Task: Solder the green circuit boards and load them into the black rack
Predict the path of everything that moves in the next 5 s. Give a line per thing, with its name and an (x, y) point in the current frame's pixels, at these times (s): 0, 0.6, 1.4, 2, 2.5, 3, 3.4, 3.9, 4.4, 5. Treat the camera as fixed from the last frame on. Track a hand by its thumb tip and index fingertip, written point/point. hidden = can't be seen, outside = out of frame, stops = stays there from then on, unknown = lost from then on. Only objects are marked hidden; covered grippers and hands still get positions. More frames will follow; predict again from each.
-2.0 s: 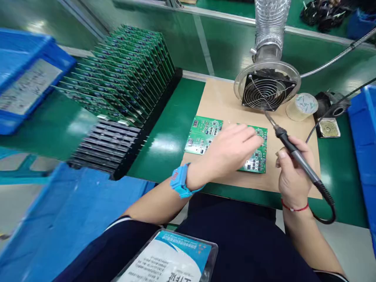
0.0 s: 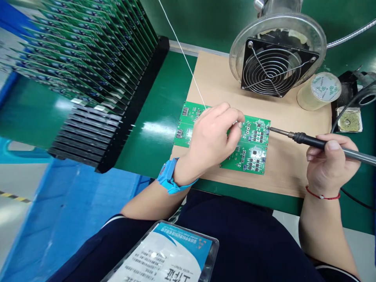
soldering iron: (320, 144) (325, 143) (321, 175) (320, 174) (320, 176) (324, 175) (317, 175) (304, 176) (302, 176) (302, 180)
solder wire: (186, 59) (184, 58) (193, 69) (197, 71) (198, 73) (194, 70) (176, 63) (193, 61) (203, 64) (203, 63)
left hand: (232, 122)/(242, 127) (232, 125)/(240, 131) (237, 144)/(240, 152) (240, 145)/(242, 152) (241, 147)/(243, 154) (246, 143)/(248, 146) (231, 130)/(241, 135) (234, 122)/(244, 127) (242, 124)/(247, 131) (243, 127)/(248, 134)
right hand: (328, 140)/(317, 139) (335, 142)/(326, 135) (328, 173)/(318, 170) (326, 172)/(318, 169) (327, 175)/(318, 171) (337, 179)/(326, 167) (299, 170)/(310, 163) (284, 169)/(295, 164) (283, 170)/(294, 164) (284, 173)/(295, 168)

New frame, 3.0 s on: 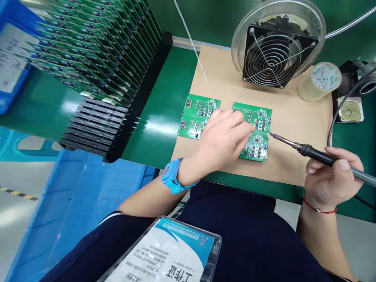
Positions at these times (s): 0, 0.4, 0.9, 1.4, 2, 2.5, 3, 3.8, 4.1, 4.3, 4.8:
soldering iron: (324, 158) (317, 158) (304, 160) (303, 159) (302, 162) (304, 164) (303, 161) (303, 163) (306, 165) stops
solder wire: (197, 56) (180, 49) (196, 50) (206, 52) (205, 52) (196, 51) (207, 44) (205, 44) (205, 44) (208, 45) (209, 46)
left hand: (247, 130)/(249, 133) (233, 117)/(242, 122) (236, 111)/(245, 116) (244, 113)/(248, 120) (244, 115)/(249, 123) (243, 112)/(252, 115) (245, 111)/(248, 117) (243, 113)/(248, 119) (244, 113)/(249, 119) (246, 115)/(249, 122) (246, 115)/(250, 122)
right hand: (337, 161)/(326, 151) (299, 153)/(311, 146) (285, 154)/(296, 150) (284, 155)/(294, 150) (285, 158)/(296, 152) (284, 158)/(295, 152) (283, 155)/(293, 149) (281, 156)/(291, 151) (285, 158)/(297, 151) (284, 159)/(294, 152) (283, 159)/(293, 155)

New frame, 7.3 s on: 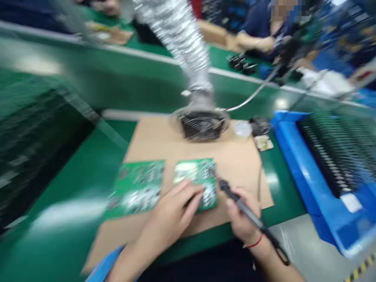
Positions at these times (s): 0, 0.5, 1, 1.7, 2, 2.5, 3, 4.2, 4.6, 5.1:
soldering iron: (247, 211) (246, 209) (245, 207) (252, 238) (251, 235) (249, 234) (248, 235) (248, 239) stops
solder wire: hidden hidden hidden (86, 143) (89, 145) (102, 147) (111, 149) (117, 154) (130, 153) (112, 155)

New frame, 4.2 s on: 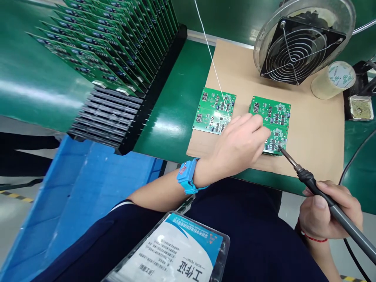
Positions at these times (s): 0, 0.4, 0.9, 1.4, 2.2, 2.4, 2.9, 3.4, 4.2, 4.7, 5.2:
soldering iron: (326, 201) (322, 201) (322, 200) (346, 138) (335, 134) (334, 134) (334, 135) (333, 136) (337, 134) (350, 115) (340, 121)
solder wire: (213, 61) (221, 65) (209, 60) (183, 32) (142, 10) outside outside (169, 2) outside outside outside
green circuit board: (268, 126) (268, 126) (268, 126) (266, 126) (213, 110) (212, 107) stops
green circuit board: hidden hidden hidden hidden (266, 129) (266, 129) (267, 131) (267, 124) (276, 123) (267, 123) (267, 123)
left hand: (260, 133)/(260, 140) (265, 140)/(262, 147) (257, 127)/(258, 133) (256, 105)/(255, 99) (203, 82)/(202, 84) (214, 98)/(217, 92) (245, 145)/(265, 137) (247, 141)/(254, 127) (282, 115)/(274, 124) (252, 97)/(259, 104) (250, 89)/(258, 96)
right hand: (311, 195)/(318, 183) (309, 195)/(317, 185) (308, 195)/(318, 184) (335, 137)/(339, 129) (324, 131)/(326, 126) (326, 132)/(327, 125) (327, 135)/(329, 130) (320, 135)/(323, 128) (315, 130)/(320, 116) (340, 114)/(337, 109) (331, 119)/(328, 117)

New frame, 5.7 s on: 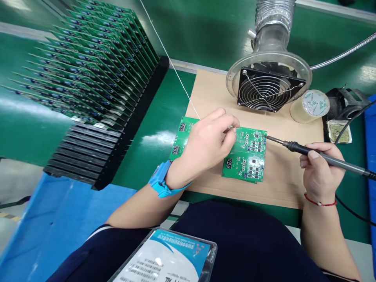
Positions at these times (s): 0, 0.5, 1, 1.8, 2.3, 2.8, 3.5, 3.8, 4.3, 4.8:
soldering iron: (316, 154) (316, 154) (315, 154) (316, 155) (318, 155) (318, 172) (313, 176) (313, 176) (315, 176) (319, 169)
solder wire: (172, 64) (172, 64) (174, 64) (174, 66) (175, 65) (174, 73) (181, 84) (180, 85) (186, 85) (171, 74)
left hand: (226, 128)/(235, 131) (229, 128)/(237, 132) (229, 128)/(238, 133) (231, 130)/(239, 134) (236, 133)/(242, 136) (233, 146)/(239, 152) (242, 154)/(244, 160) (242, 157)/(244, 164) (245, 153)/(247, 158) (237, 131)/(240, 129)
right hand: (307, 151)/(306, 148) (307, 151)/(305, 148) (307, 151)/(306, 148) (309, 153)/(308, 149) (311, 153)/(310, 149) (319, 174)/(319, 168) (312, 177)/(310, 172) (314, 178)/(312, 174) (317, 177)/(315, 172) (321, 170)/(319, 165)

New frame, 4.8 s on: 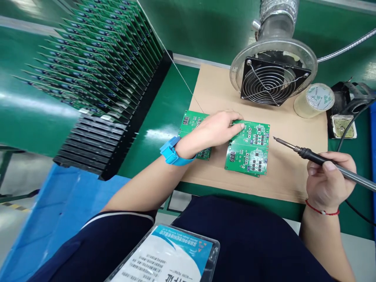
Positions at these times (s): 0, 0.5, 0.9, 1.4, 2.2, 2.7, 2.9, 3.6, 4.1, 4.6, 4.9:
soldering iron: (323, 161) (311, 170) (300, 175) (299, 174) (299, 176) (299, 178) (301, 181) (300, 181) (307, 179) (314, 175) (317, 175)
solder wire: (175, 66) (180, 59) (204, 60) (210, 64) (210, 69) (212, 66) (208, 67) (210, 71) (182, 79) (181, 88) (183, 83)
left hand: (239, 125)/(243, 123) (226, 125)/(235, 128) (235, 123)/(243, 128) (243, 125)/(247, 129) (249, 133)/(249, 138) (242, 130)/(244, 138) (245, 132)/(246, 139) (252, 137)/(250, 142) (245, 158)/(247, 162) (244, 166)/(255, 164) (246, 164)/(256, 161)
right hand: (324, 162)/(322, 157) (294, 166)/(303, 160) (284, 168)/(289, 164) (282, 169)/(287, 164) (284, 171)/(290, 167) (284, 173)/(290, 167) (287, 176)/(292, 170) (285, 176)/(290, 169) (291, 174)/(298, 168) (300, 171)/(307, 166) (303, 171)/(310, 166)

